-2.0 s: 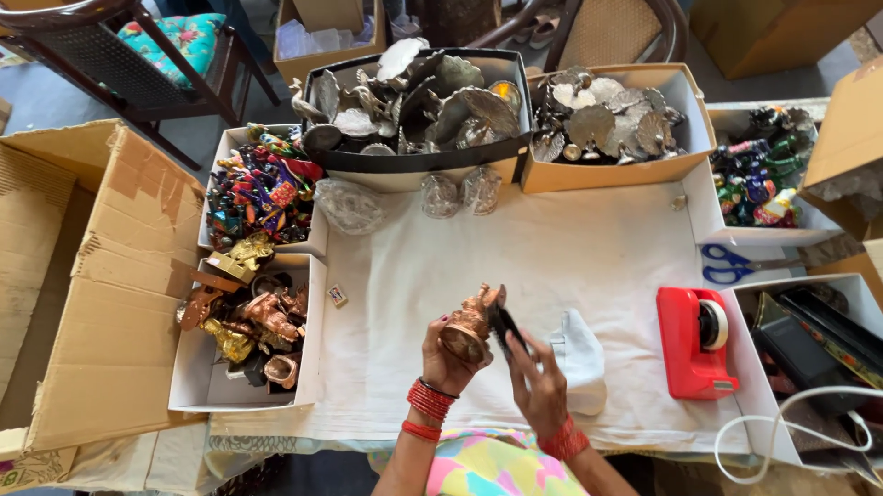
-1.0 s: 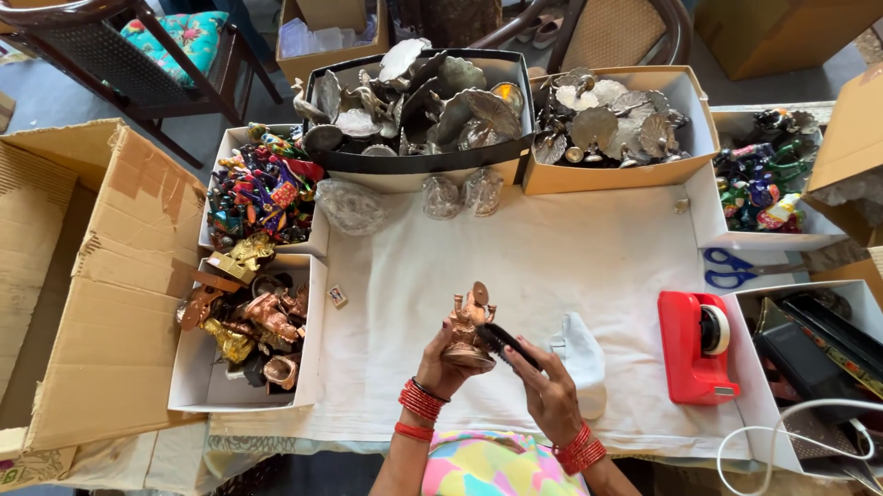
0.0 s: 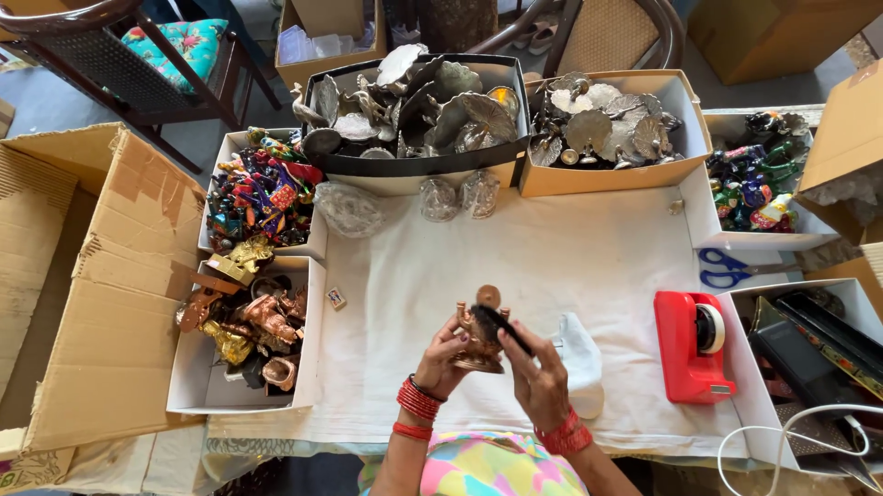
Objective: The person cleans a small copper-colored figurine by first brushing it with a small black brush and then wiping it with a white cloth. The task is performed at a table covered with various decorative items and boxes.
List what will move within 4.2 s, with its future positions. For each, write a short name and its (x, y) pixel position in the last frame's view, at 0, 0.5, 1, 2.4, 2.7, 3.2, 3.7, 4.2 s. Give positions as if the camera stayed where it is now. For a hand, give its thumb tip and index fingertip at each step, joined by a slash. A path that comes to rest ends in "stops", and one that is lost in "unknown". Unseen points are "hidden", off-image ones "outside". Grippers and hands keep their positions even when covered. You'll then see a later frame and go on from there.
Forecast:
small black brush: (498, 328) (505, 306) (509, 302) (504, 348) (474, 349) (476, 347) (480, 348) (474, 344)
left hand: (466, 334)/(481, 306) (475, 329)/(485, 308) (485, 335)/(490, 315) (454, 318)/(487, 316) (461, 327)/(493, 325) (462, 336)/(493, 336) (470, 329)/(505, 330) (469, 328)/(500, 326)
right hand: (512, 350)/(505, 330) (511, 332)/(503, 309) (515, 327)/(507, 305) (526, 364)/(517, 350) (512, 362)/(488, 354) (513, 366)/(491, 355) (511, 370)/(491, 357) (502, 363)/(479, 352)

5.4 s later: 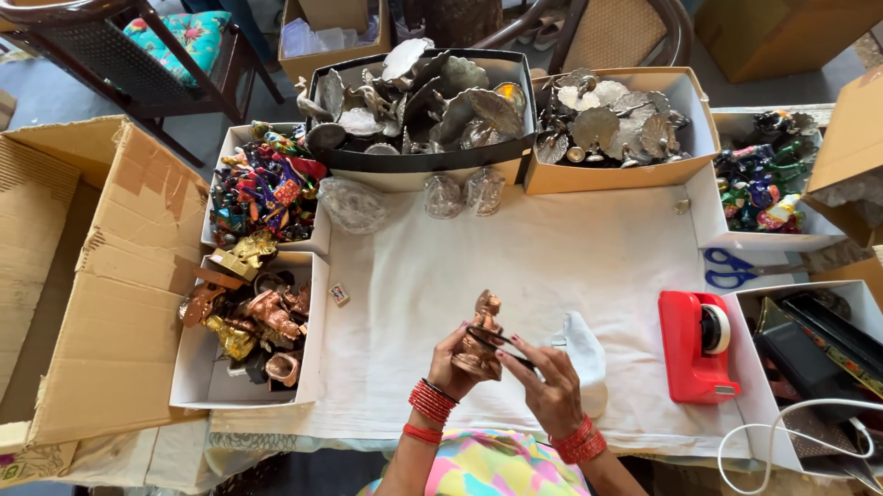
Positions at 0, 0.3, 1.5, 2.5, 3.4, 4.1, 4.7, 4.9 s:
small copper figurine: (480, 338) (485, 346) (488, 358) (497, 339) (471, 340) (468, 337) stops
small black brush: (498, 344) (509, 309) (496, 314) (480, 343) (515, 352) (504, 352) (513, 341) (510, 343)
left hand: (463, 321)/(491, 318) (466, 322)/(498, 325) (476, 331)/(501, 305) (470, 334)/(503, 329) (453, 330)/(482, 309) (465, 333)/(464, 301) stops
right hand: (526, 363)/(503, 347) (527, 331)/(514, 314) (512, 339)/(500, 314) (510, 370)/(484, 356) (530, 377)/(518, 361) (524, 377)/(518, 349) (528, 365)/(525, 340) (527, 367)/(526, 344)

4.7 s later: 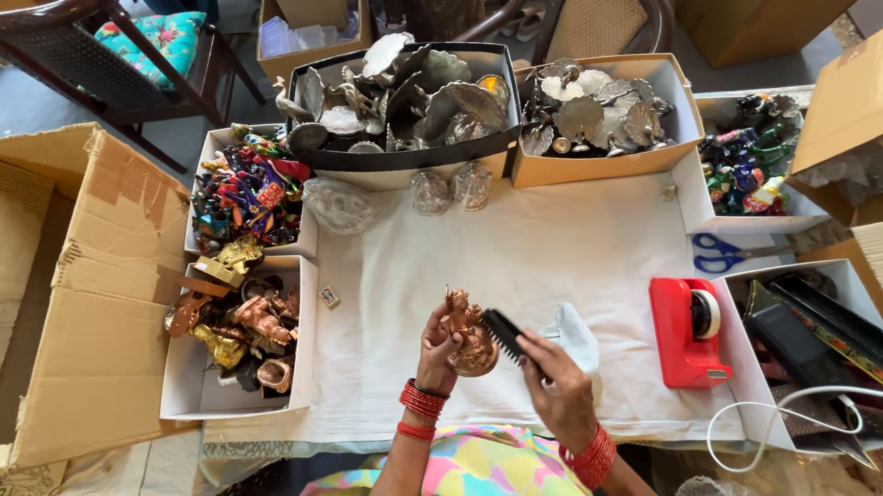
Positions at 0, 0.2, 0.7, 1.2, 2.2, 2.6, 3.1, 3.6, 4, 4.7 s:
small copper figurine: (468, 333) (464, 332) (462, 328) (472, 326) (470, 320) (470, 321) (464, 319) (483, 335) (493, 355) (494, 356)
small black brush: (508, 338) (505, 340) (500, 344) (505, 332) (510, 344) (507, 342) (505, 345) (530, 321) (517, 334) (510, 332)
left hand: (461, 334)/(456, 297) (458, 332)/(453, 297) (463, 334)/(449, 296) (480, 341)/(459, 316) (482, 338)/(456, 316) (481, 339)/(457, 317) (475, 334)/(453, 311) (464, 317)/(493, 303) (473, 327)/(507, 327) (475, 330)/(503, 336)
right hand: (524, 361)/(520, 336) (523, 363)/(521, 340) (515, 361)/(516, 343) (514, 354)/(521, 344) (519, 368)/(527, 357) (515, 370)/(523, 359) (513, 368)/(520, 353) (549, 338)/(559, 315) (560, 356)/(535, 331) (538, 363)/(515, 334)

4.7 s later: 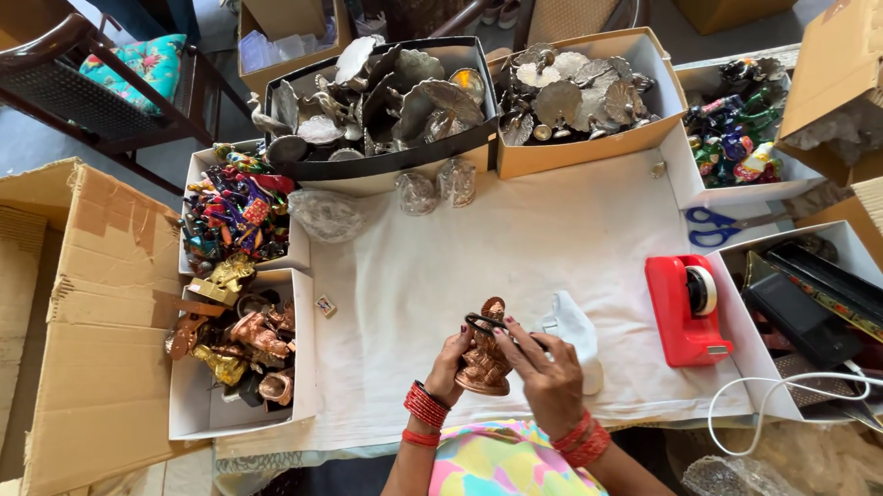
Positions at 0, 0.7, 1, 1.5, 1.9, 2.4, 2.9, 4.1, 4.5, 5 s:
small copper figurine: (484, 351) (468, 349) (482, 355) (490, 349) (481, 343) (480, 339) (475, 334) (474, 344) (464, 335) (460, 332)
small black brush: (494, 327) (501, 332) (485, 326) (510, 312) (497, 326) (499, 326) (493, 320) (484, 292) (484, 302) (476, 301)
left hand: (463, 327)/(492, 331) (448, 324)/(483, 324) (463, 327)/(492, 328) (475, 324)/(500, 325) (465, 322)/(485, 321) (465, 320)/(483, 314) (462, 315)/(480, 314) (451, 320)/(477, 307) (439, 317)/(471, 310) (434, 315)/(463, 303)
right hand: (525, 355)/(498, 328) (535, 358)/(509, 335) (525, 356)/(496, 327) (549, 344)/(526, 314) (514, 356)/(499, 328) (513, 351)/(498, 324) (509, 347)/(498, 320) (504, 313)/(501, 287) (502, 322)/(500, 295) (493, 326)/(489, 298)

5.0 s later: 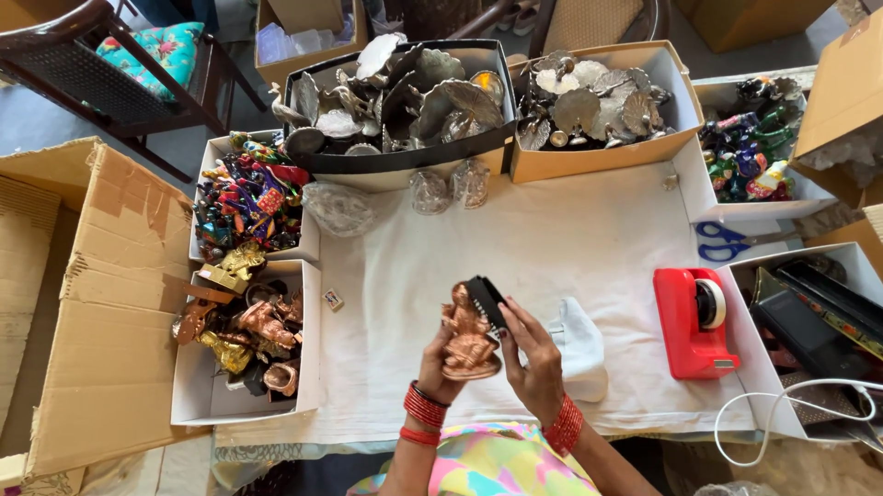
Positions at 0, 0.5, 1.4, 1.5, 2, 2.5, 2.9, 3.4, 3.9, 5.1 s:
small black brush: (488, 306) (499, 316) (502, 338) (502, 326) (501, 325) (503, 343) (501, 345) (505, 344) (503, 323) (504, 328)
left hand: (444, 319)/(473, 308) (454, 322)/(481, 312) (431, 319)/(463, 301) (455, 328)/(480, 307) (449, 327)/(487, 320) (447, 318)/(483, 307) (456, 325)/(479, 307) (453, 327)/(474, 304) (463, 335)/(483, 309) (464, 334)/(481, 305)
right hand: (504, 331)/(503, 303) (511, 344)/(503, 320) (517, 363)/(513, 339) (519, 348)/(517, 325) (514, 348)/(513, 326) (512, 367)/(512, 341) (516, 375)/(510, 347) (510, 368)/(502, 345) (516, 350)/(505, 326) (517, 356)/(504, 333)

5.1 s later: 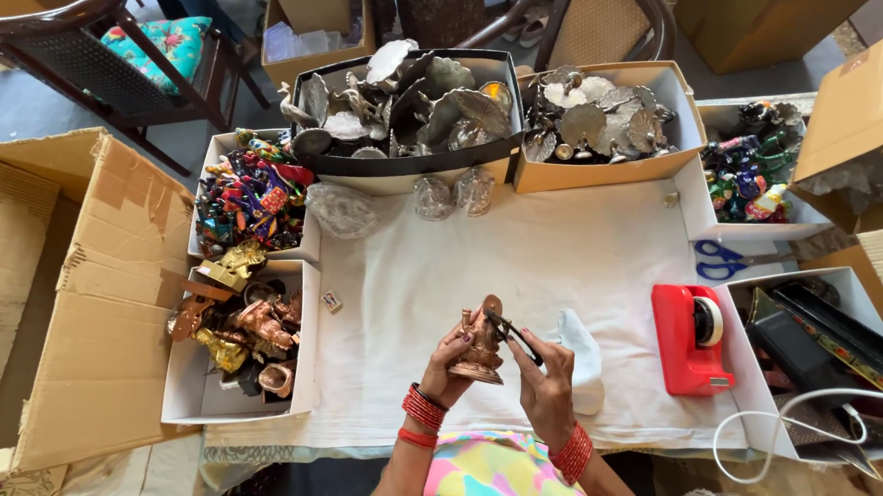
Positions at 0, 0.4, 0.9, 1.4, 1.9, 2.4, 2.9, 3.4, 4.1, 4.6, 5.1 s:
small copper figurine: (480, 343) (479, 343) (471, 341) (472, 342) (482, 348) (481, 351) (477, 355) (480, 346) (465, 341) (479, 342) (503, 322)
small black brush: (509, 333) (505, 317) (489, 325) (495, 323) (484, 351) (474, 350) (466, 353) (474, 352) (556, 294) (629, 297) (629, 297)
white cloth: (582, 360) (582, 360) (582, 360) (582, 360) (582, 360) (582, 360) (582, 360) (582, 360) (582, 360) (582, 360) (611, 316)
left hand: (468, 338)/(485, 310) (474, 344)/(480, 306) (464, 340)/(471, 306) (446, 320)/(479, 305) (436, 319)/(487, 316) (422, 323)/(485, 321) (411, 326)/(482, 321) (454, 335)/(494, 327) (446, 330)/(473, 322) (460, 329)/(485, 318) (492, 311)/(501, 289)
right hand: (521, 362)/(509, 338) (518, 349)/(512, 322) (509, 358)/(504, 328) (515, 352)/(507, 324) (515, 379)/(489, 353) (511, 380)/(484, 349) (500, 384)/(474, 353) (506, 377)/(486, 352) (567, 311)/(570, 288) (567, 354)/(605, 324) (603, 342)/(616, 321)

